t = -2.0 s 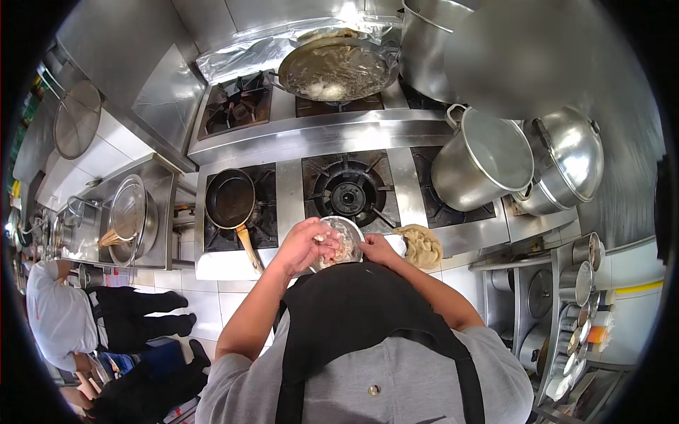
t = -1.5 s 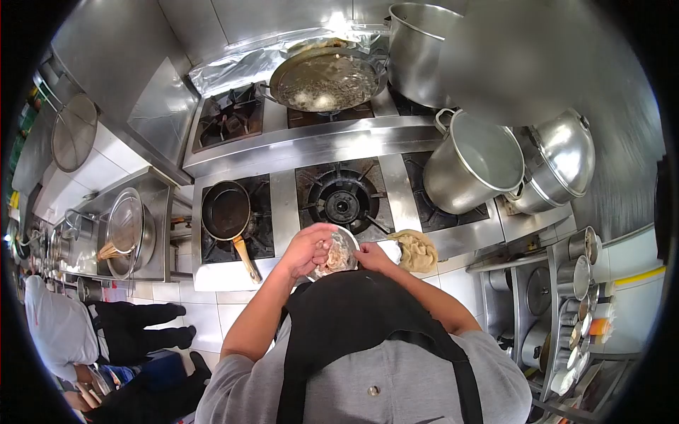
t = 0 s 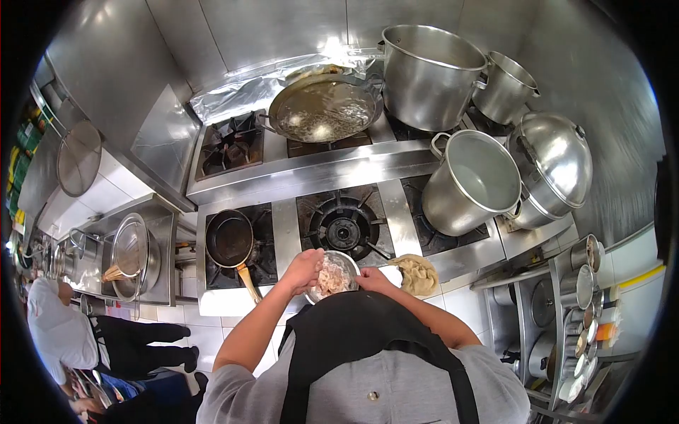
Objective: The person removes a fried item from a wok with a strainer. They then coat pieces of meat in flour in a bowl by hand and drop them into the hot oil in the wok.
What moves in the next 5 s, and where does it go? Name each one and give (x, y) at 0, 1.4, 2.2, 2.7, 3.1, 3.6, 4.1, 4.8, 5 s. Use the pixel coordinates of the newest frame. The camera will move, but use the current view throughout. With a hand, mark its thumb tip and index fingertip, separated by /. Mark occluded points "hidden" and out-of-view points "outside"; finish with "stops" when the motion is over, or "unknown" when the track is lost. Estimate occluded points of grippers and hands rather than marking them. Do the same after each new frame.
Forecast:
flour-coated meat piece: (319, 266) (329, 109) hidden hidden (296, 104) stops
flour-coated meat piece: hidden hidden hidden hidden hidden (319, 262) (333, 268) (323, 267) (323, 267)
left hand: (325, 254)/(323, 261) (338, 110)/(335, 113) (318, 107)/(318, 91) (331, 272)/(335, 265) (324, 271)/(327, 267) (316, 256)/(321, 256) (329, 265)/(335, 261) (321, 277)/(326, 274) (317, 272)/(321, 267)
right hand: (354, 278)/(359, 282) (359, 274)/(367, 279) (358, 276)/(367, 281) (358, 275)/(365, 279) (357, 276)/(362, 281) (355, 277)/(361, 280) (352, 268)/(354, 260) (335, 268)/(344, 266) (332, 268)/(338, 265)

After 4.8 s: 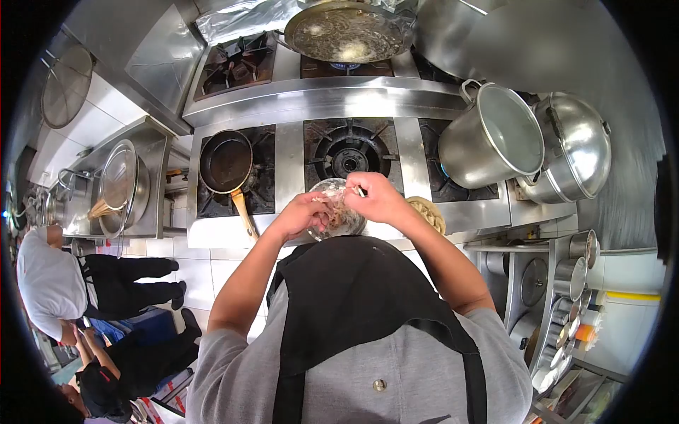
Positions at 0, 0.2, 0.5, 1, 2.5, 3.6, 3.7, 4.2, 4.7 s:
flour-coated meat piece: (332, 196) (333, 195) (328, 200) (301, 82) hidden hidden hidden hidden hidden
flour-coated meat piece: hidden hidden hidden hidden (333, 210) (343, 58) (348, 44) (366, 36) (363, 47)
left hand: (327, 207)/(333, 204) (324, 200)/(329, 196) (322, 191)/(328, 188) (302, 58)/(305, 63) (333, 194)/(345, 197) (354, 45)/(357, 50) (359, 35)/(360, 36) (368, 33)/(368, 32) (327, 145)/(324, 145)
right hand: (348, 197)/(357, 197) (346, 196)/(353, 194) (355, 202)/(363, 202) (370, 218)/(375, 221) (339, 209)/(342, 206) (394, 217)/(395, 219) (397, 218)/(396, 219) (408, 234)/(405, 236) (364, 214)/(372, 225)

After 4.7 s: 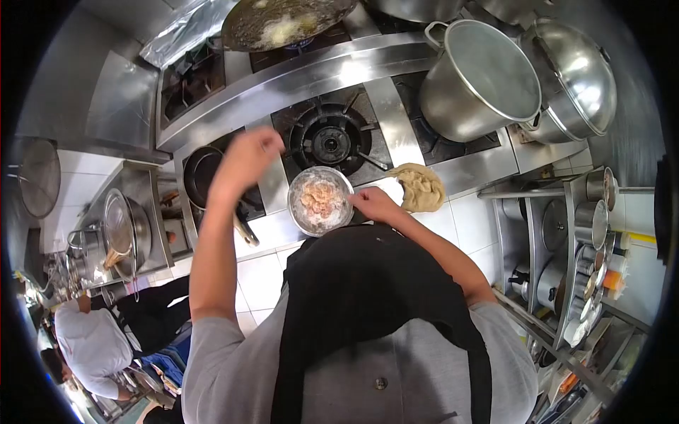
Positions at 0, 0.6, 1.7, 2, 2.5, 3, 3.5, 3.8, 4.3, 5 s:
flour-coated meat piece: hidden hidden (298, 193) (285, 197) (272, 158) (265, 24) (273, 26) hidden hidden hidden
left hand: (279, 146)/(278, 146) (319, 196)/(321, 189) (287, 184)/(297, 179) (284, 183)/(290, 184) (270, 130)/(269, 158) (269, 26)/(267, 33) (273, 22)/(272, 22) (227, 24)/(226, 20) (306, 206)/(305, 199) (295, 203)/(293, 197)
right hand: (349, 199)/(362, 207) (347, 201)/(354, 210) (330, 200)/(332, 195) (331, 201)/(332, 199) (342, 200)/(343, 196) (363, 195)/(364, 195) (389, 208)/(389, 207) (373, 204)/(375, 205) (350, 205)/(360, 209) (326, 205)/(323, 180)

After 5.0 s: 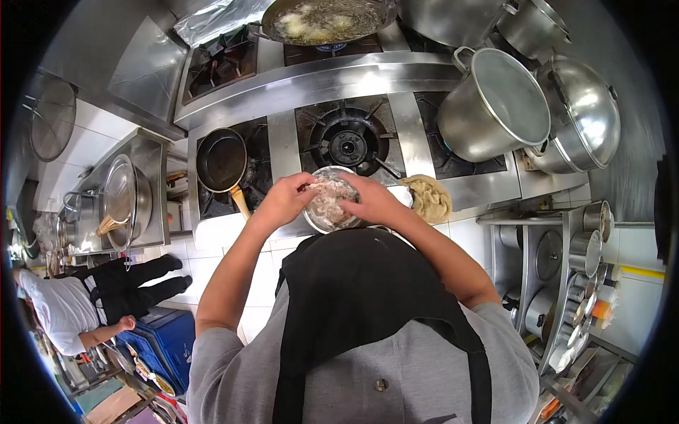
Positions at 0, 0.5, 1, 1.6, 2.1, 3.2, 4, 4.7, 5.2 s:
flour-coated meat piece: (321, 188) (320, 186) (297, 176) (312, 186) (324, 184) (323, 7) hidden hidden hidden
flour-coated meat piece: hidden hidden hidden hidden hidden hidden hidden (332, 187) (322, 161)
left hand: (316, 192)/(314, 186) (311, 189)/(312, 180) (281, 164)/(293, 162) (307, 166)/(314, 166) (315, 158)/(319, 172) (322, 8)/(322, 6) (328, 183)/(330, 178) (329, 189)/(334, 186) (326, 135)/(327, 153)
right hand: (345, 198)/(345, 174) (346, 198)/(347, 194) (315, 191)/(317, 188) (323, 180)/(327, 180) (320, 192)/(316, 181) (412, 201)/(411, 202) (364, 201)/(373, 211) (365, 202)/(369, 209) (359, 201)/(366, 207)

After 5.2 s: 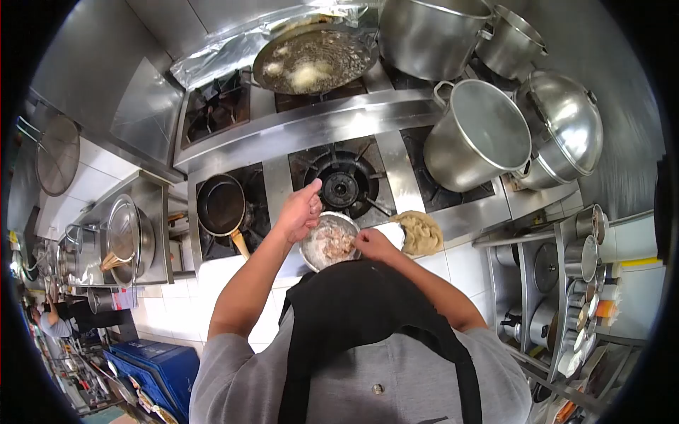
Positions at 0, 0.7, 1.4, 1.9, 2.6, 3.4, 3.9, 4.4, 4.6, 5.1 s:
flour-coated meat piece: (315, 208) (326, 66) hidden hidden hidden hidden hidden hidden hidden hidden
flour-coated meat piece: hidden hidden hidden hidden (330, 227) (318, 200) (337, 57) hidden hidden hidden
left hand: (318, 184)/(319, 200) (323, 66)/(324, 65) (307, 195)/(310, 187) (327, 237)/(328, 232) (322, 219)/(329, 216) (320, 182)/(318, 195) (335, 59)/(333, 57) (318, 43)/(316, 36) (298, 114)/(297, 106) (343, 233)/(343, 225)
right hand: (353, 241)/(360, 246) (368, 234)/(372, 240) (358, 241)/(368, 247) (356, 241)/(362, 247) (340, 229)/(344, 229) (355, 228)/(357, 227) (382, 231)/(383, 231) (377, 237)/(382, 243) (361, 232)/(370, 240) (359, 231)/(367, 238)

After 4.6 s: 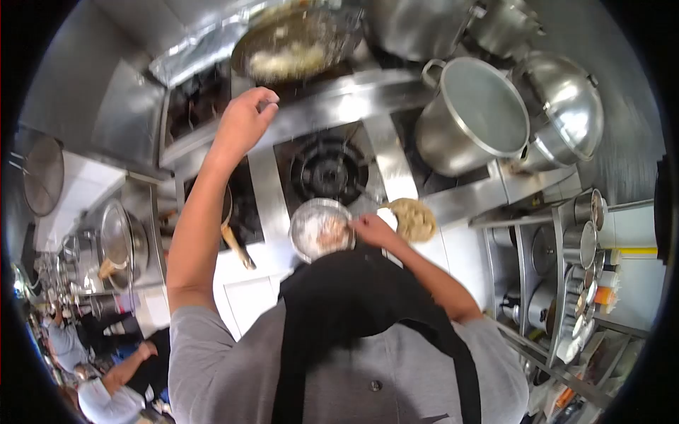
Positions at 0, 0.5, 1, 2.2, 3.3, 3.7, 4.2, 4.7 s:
flour-coated meat piece: hidden hidden (321, 219) (316, 216) (268, 137) (279, 35) hidden hidden
left hand: (273, 106)/(272, 97) (333, 224)/(332, 215) (317, 218)/(317, 213) (308, 205)/(310, 200) (266, 132)/(270, 141) (275, 34)/(276, 33) (259, 76)/(257, 72) (321, 230)/(323, 225)
right hand: (350, 223)/(361, 230) (349, 221)/(358, 228) (331, 231)/(328, 213) (329, 230)/(337, 231) (330, 229)/(339, 229) (342, 229)/(349, 231) (328, 221)/(335, 222) (340, 226)/(346, 225)

